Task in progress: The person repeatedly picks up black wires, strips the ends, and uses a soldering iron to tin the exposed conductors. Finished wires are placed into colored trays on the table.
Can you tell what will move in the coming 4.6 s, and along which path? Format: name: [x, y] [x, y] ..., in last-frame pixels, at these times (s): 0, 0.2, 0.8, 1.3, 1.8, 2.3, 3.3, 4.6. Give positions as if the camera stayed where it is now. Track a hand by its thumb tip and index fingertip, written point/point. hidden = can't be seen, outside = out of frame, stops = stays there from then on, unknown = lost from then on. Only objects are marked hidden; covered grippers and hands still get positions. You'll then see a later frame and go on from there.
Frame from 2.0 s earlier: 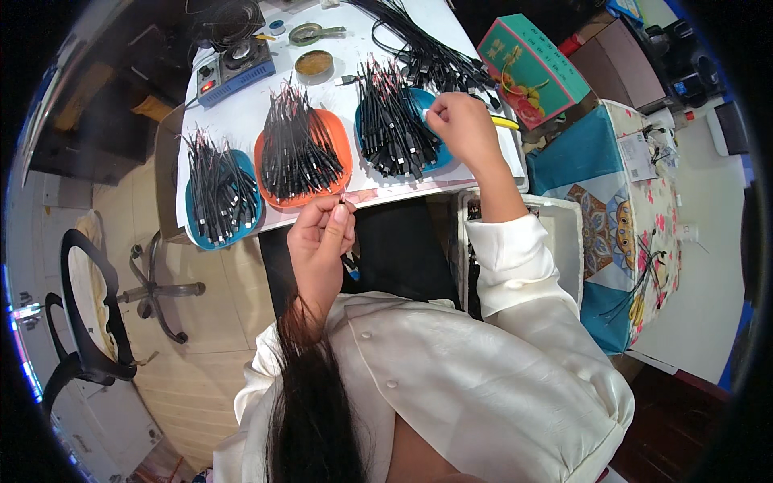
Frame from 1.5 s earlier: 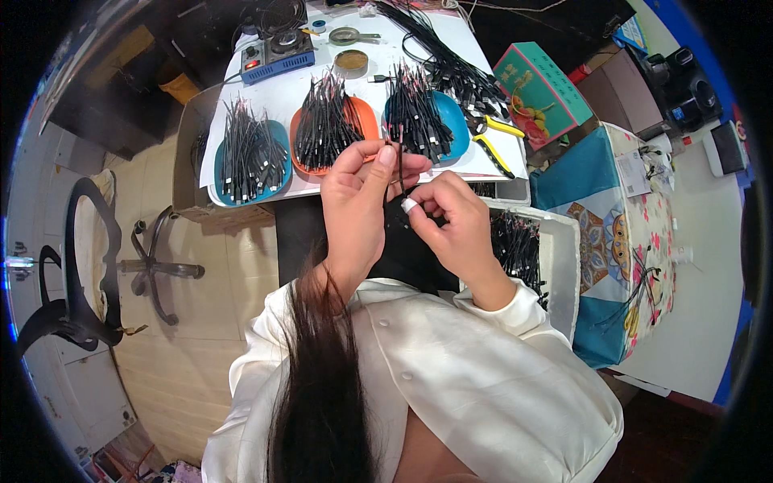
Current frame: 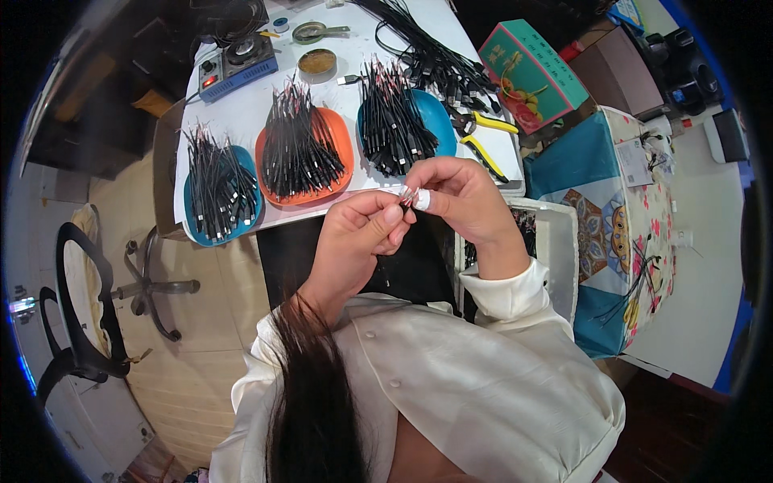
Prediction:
black cable bundle: [400, 227] [400, 216] [388, 204] [352, 212] [340, 241] [273, 191] [321, 314] [338, 332]
left hand: [394, 210]/[410, 215] [393, 204]/[410, 203] [390, 190]/[404, 194] [362, 182]/[375, 186] [344, 198]/[361, 194] [228, 152]/[253, 131] [303, 254]/[321, 230] [348, 271]/[367, 273]
right hand: [416, 198]/[405, 187] [415, 183]/[409, 182] [403, 166]/[385, 165] [425, 43]/[429, 42] [440, 12]/[450, 12] [390, 242]/[397, 231] [336, 235]/[328, 226] [372, 260]/[348, 246]

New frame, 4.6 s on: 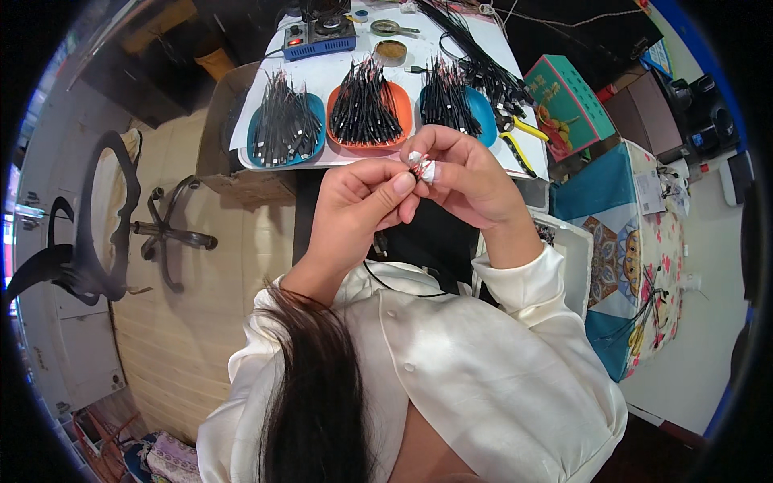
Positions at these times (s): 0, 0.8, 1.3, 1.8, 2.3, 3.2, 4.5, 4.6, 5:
black cable bundle: [383, 235] [381, 243] [377, 239] [360, 260] [390, 251] [398, 246] [393, 254] [389, 253] [378, 273]
left hand: [407, 176]/[421, 185] [413, 197]/[425, 200] [409, 193]/[417, 200] [406, 221]/[410, 232] [410, 229]/[410, 229] [406, 228]/[411, 228] [403, 233]/[406, 231] [402, 237]/[407, 240] [393, 241]/[399, 232]
right hand: [431, 166]/[413, 154] [424, 178]/[410, 170] [418, 191]/[432, 187] [442, 219]/[432, 194] [436, 221]/[438, 211] [435, 222]/[434, 207] [433, 228]/[433, 211] [432, 229]/[429, 209] [444, 219]/[441, 211]

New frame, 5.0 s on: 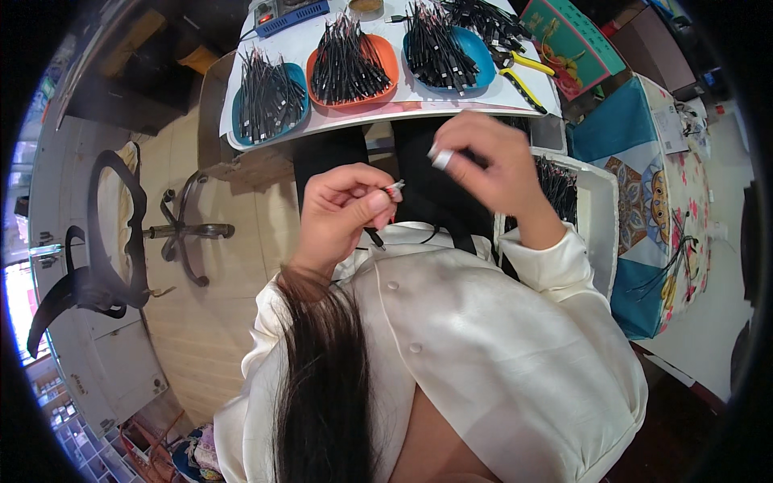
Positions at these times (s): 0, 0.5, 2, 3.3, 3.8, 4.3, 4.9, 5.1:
black cable bundle: [376, 234] [379, 236] [384, 241] [309, 88] [303, 101] [302, 102] [297, 104] [291, 114]
left hand: [388, 197]/[394, 186] [379, 195]/[391, 186] [378, 193]/[395, 190] [345, 1]/outside [340, 18]/[344, 15] [337, 21]/[343, 17] [321, 10]/[324, 7] [288, 4]/[287, 4]
right hand: [443, 166]/[438, 156] [410, 186]/[406, 170] [416, 186]/[410, 171] [390, 182]/[389, 182] [387, 187]/[388, 189] stops

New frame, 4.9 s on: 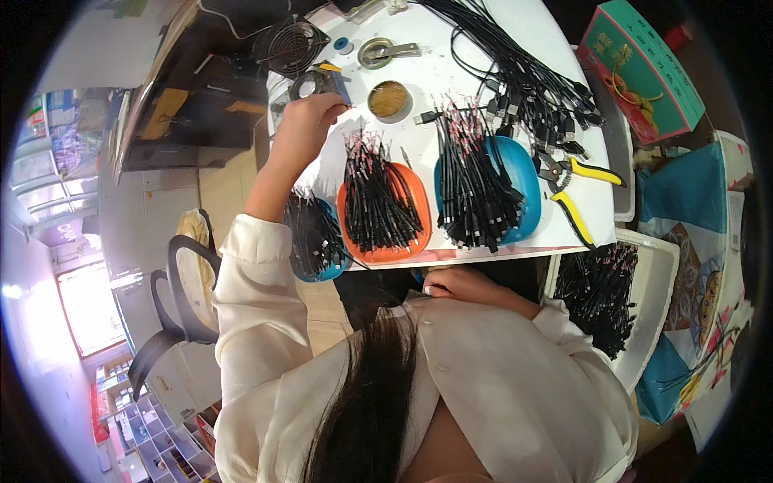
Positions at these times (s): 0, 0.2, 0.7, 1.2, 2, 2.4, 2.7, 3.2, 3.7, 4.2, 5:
black cable bundle: [338, 242] [336, 242] [337, 238] [338, 241] [435, 351] [646, 456] [643, 315] [665, 339] [615, 291] hidden hidden
left hand: [337, 111]/[340, 105] [299, 106]/[298, 104] [296, 98]/[294, 98] [296, 97]/[294, 97] [458, 366]/[463, 344] [552, 365]/[580, 331] [484, 301]/[493, 288] [447, 284]/[453, 275] [450, 295]/[457, 286] [404, 286]/[408, 276] [269, 235]/[265, 233]
right hand: [431, 292]/[431, 291] [431, 293]/[433, 291] [432, 292]/[432, 288] [432, 290]/[432, 285] [430, 343]/[432, 309] [642, 454]/[638, 439] [636, 318]/[634, 319] [663, 346]/[660, 346] [622, 294]/[624, 294] [625, 286]/[630, 279] [419, 205]/[430, 200]

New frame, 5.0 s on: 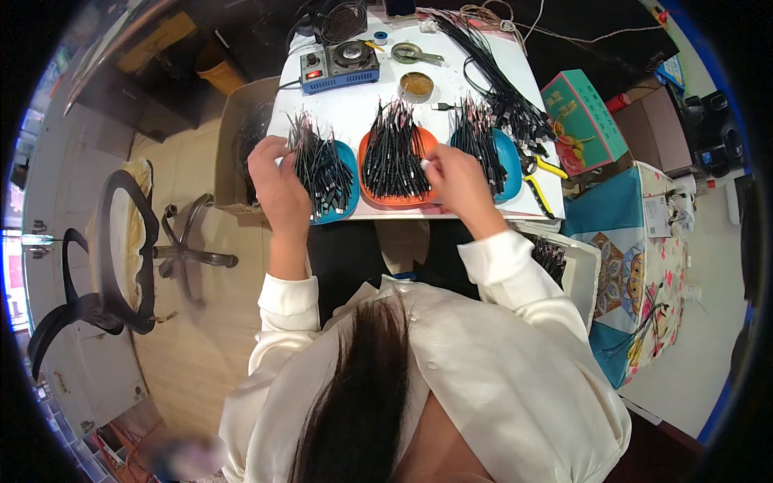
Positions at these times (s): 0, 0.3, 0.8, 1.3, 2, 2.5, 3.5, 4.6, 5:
black cable bundle: [297, 159] [332, 172] [411, 225] [430, 273] [433, 294] [434, 287] [417, 257] [443, 274] [441, 280]
left hand: [290, 153]/[287, 149] [332, 170]/[337, 167] [401, 198]/[408, 199] [435, 241]/[444, 238] [440, 265]/[444, 263] [440, 267]/[443, 261] [419, 228]/[430, 225] [445, 245]/[459, 235] [447, 250]/[458, 253]
right hand: [429, 166]/[436, 165] [418, 157]/[426, 158] [420, 236]/[424, 229] [465, 231]/[462, 222] [458, 260]/[457, 247] [459, 258]/[452, 251] [501, 135]/[506, 136] [469, 241]/[465, 230] [495, 216]/[494, 208]

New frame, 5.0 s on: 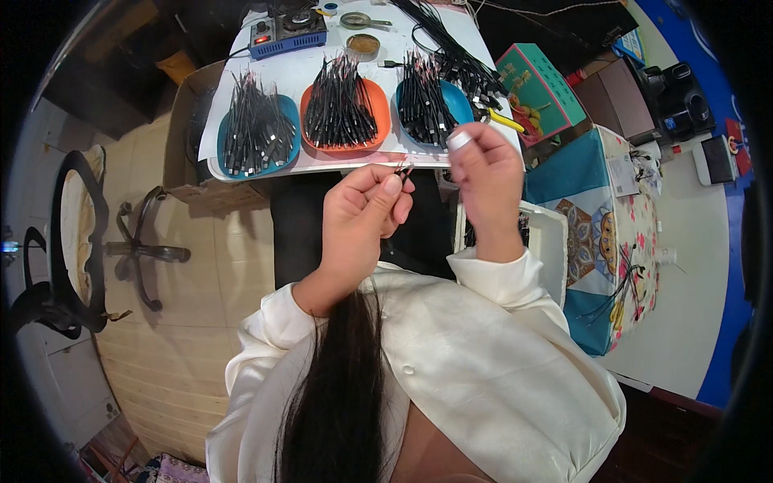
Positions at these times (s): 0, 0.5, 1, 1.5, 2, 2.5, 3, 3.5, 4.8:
black cable bundle: [391, 217] [391, 226] [392, 228] [400, 226] [374, 202] [365, 208] [364, 209] [349, 157] [396, 242]
left hand: [395, 180]/[408, 185] [394, 181]/[408, 190] [394, 184]/[409, 186] [408, 202]/[426, 203] [382, 176]/[393, 186] [367, 174]/[379, 183] [361, 155]/[378, 159] [348, 64]/[367, 73] [400, 198]/[417, 203]
right hand: [447, 144]/[445, 138] [425, 175]/[423, 159] [421, 179]/[409, 168] [426, 181]/[416, 183] [465, 64]/[465, 65] [474, 57]/[477, 55] [487, 27]/[487, 29] [367, 247]/[368, 237] [434, 192]/[419, 185]

